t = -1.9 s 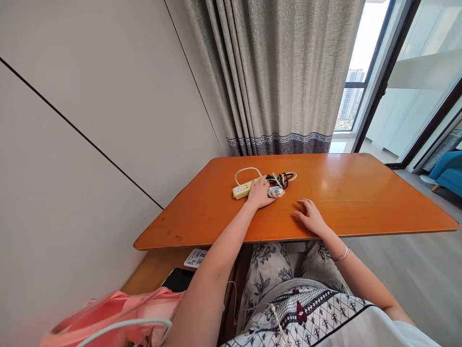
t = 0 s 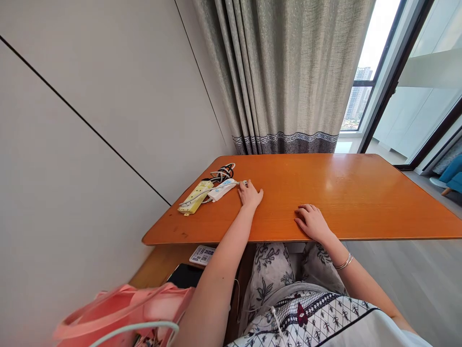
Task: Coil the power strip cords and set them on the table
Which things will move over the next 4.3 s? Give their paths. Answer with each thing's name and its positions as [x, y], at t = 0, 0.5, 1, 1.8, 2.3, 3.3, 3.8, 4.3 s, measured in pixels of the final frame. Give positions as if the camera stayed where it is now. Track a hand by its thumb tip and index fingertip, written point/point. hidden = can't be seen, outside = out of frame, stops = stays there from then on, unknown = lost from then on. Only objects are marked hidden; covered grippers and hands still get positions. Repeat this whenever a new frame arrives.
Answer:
left hand: [260, 189]/[248, 181] [259, 188]/[261, 183] [257, 187]/[255, 177] [255, 189]/[256, 192] [255, 189]/[257, 189] [232, 188]/[226, 173] unknown

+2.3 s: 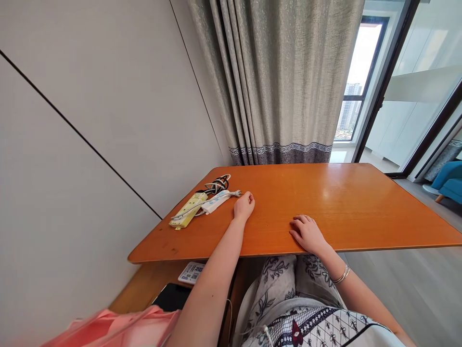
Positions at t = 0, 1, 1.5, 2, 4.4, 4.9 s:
yellow power strip with black cord: [189, 209] [188, 209] hidden hidden [256, 202] [256, 202]
white power strip with white cord: [216, 200] [217, 199] hidden hidden [283, 206] [283, 206]
left hand: [251, 200]/[253, 200] [227, 200]/[222, 184] unknown

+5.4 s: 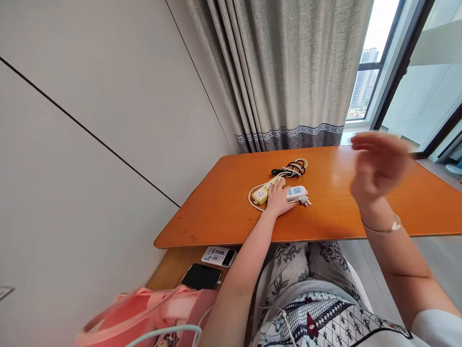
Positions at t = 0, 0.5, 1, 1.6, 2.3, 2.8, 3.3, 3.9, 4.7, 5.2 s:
yellow power strip with black cord: [266, 190] [266, 190] [262, 189] [269, 185] [265, 188] [266, 188] [265, 188] [264, 188] [278, 183] [277, 183]
white power strip with white cord: [295, 194] [295, 191] [291, 190] [294, 193] [289, 198] [292, 197] [290, 198] [303, 201] stops
left hand: [298, 203]/[290, 188] [297, 204]/[290, 189] [288, 198]/[286, 186] [305, 186]/[304, 177] [299, 187]/[298, 176] [296, 188]/[297, 178] [294, 187]/[297, 177] [287, 177]/[285, 173] [302, 185]/[305, 182] [294, 186]/[299, 181]
right hand: [344, 159]/[340, 142] [295, 177]/[300, 158] [302, 173]/[304, 165] [309, 177]/[313, 171] [307, 176]/[308, 173] [307, 181]/[307, 172] unknown

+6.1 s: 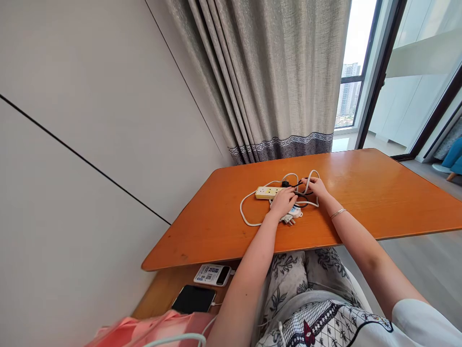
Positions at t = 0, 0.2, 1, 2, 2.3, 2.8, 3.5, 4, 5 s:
left hand: [296, 196]/[298, 200] [295, 198]/[301, 197] [294, 198]/[305, 196] [287, 191]/[283, 175] [289, 194]/[294, 188] [289, 187]/[288, 189] [284, 185]/[284, 188] [288, 186]/[288, 189] [290, 188]/[289, 190]
right hand: [301, 179]/[303, 183] [301, 177]/[303, 183] [304, 182]/[308, 185] [328, 166]/[312, 175] [324, 165]/[308, 171] [326, 161]/[311, 172] [320, 166]/[315, 165] [316, 171]/[317, 171] [332, 162]/[330, 169]

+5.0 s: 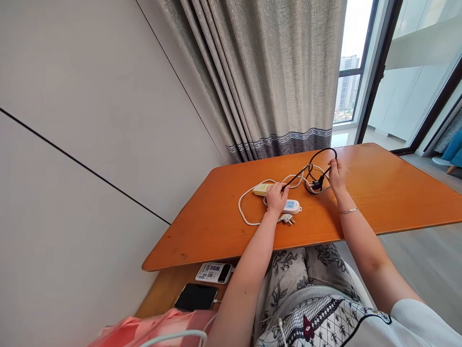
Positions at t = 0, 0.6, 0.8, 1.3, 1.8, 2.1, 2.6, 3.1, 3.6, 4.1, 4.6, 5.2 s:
yellow power strip with black cord: [264, 189] [264, 190] [265, 190] [264, 190] [265, 190] [264, 189] [257, 189] [254, 190] [254, 190] [254, 189] [267, 186] [281, 210]
left hand: [288, 185]/[287, 188] [287, 185]/[287, 188] [288, 186]/[288, 189] [288, 185]/[288, 188] [289, 186]/[289, 188] [287, 184]/[287, 188] [276, 182]/[278, 184] [270, 181]/[272, 184] [270, 180]/[272, 186] [268, 180]/[271, 184] [268, 175]/[272, 177] [275, 166]/[280, 172]
right hand: [330, 158]/[328, 165] [343, 159]/[342, 166] [337, 161]/[336, 162] [331, 159]/[325, 164] [314, 165]/[314, 163] [307, 175]/[314, 162] [310, 182]/[305, 171] [325, 164]/[322, 161] [363, 161]/[355, 160] [341, 163]/[341, 155] [302, 177]/[302, 163] [303, 174]/[306, 157]

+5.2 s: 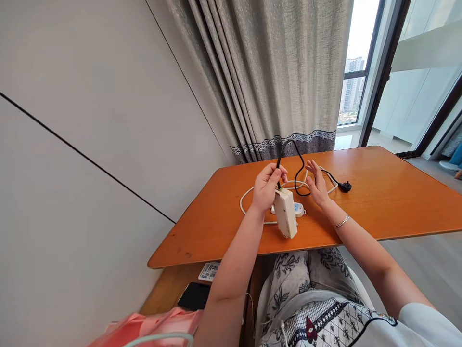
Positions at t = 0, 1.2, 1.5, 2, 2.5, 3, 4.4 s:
yellow power strip with black cord: [285, 212] [286, 227] [289, 229] [291, 234] [288, 262] [296, 274] [291, 259]
left hand: [280, 169]/[285, 174] [287, 199]/[294, 201] [291, 204]/[296, 207] [288, 209]/[294, 218] [287, 208]/[293, 220] [266, 207]/[266, 223] [282, 222]/[291, 230]
right hand: [307, 176]/[310, 160] [299, 219]/[287, 210] [300, 229]/[296, 212] [303, 203]/[291, 193] [299, 203]/[284, 198] [309, 206]/[299, 201] [294, 238]/[289, 220]

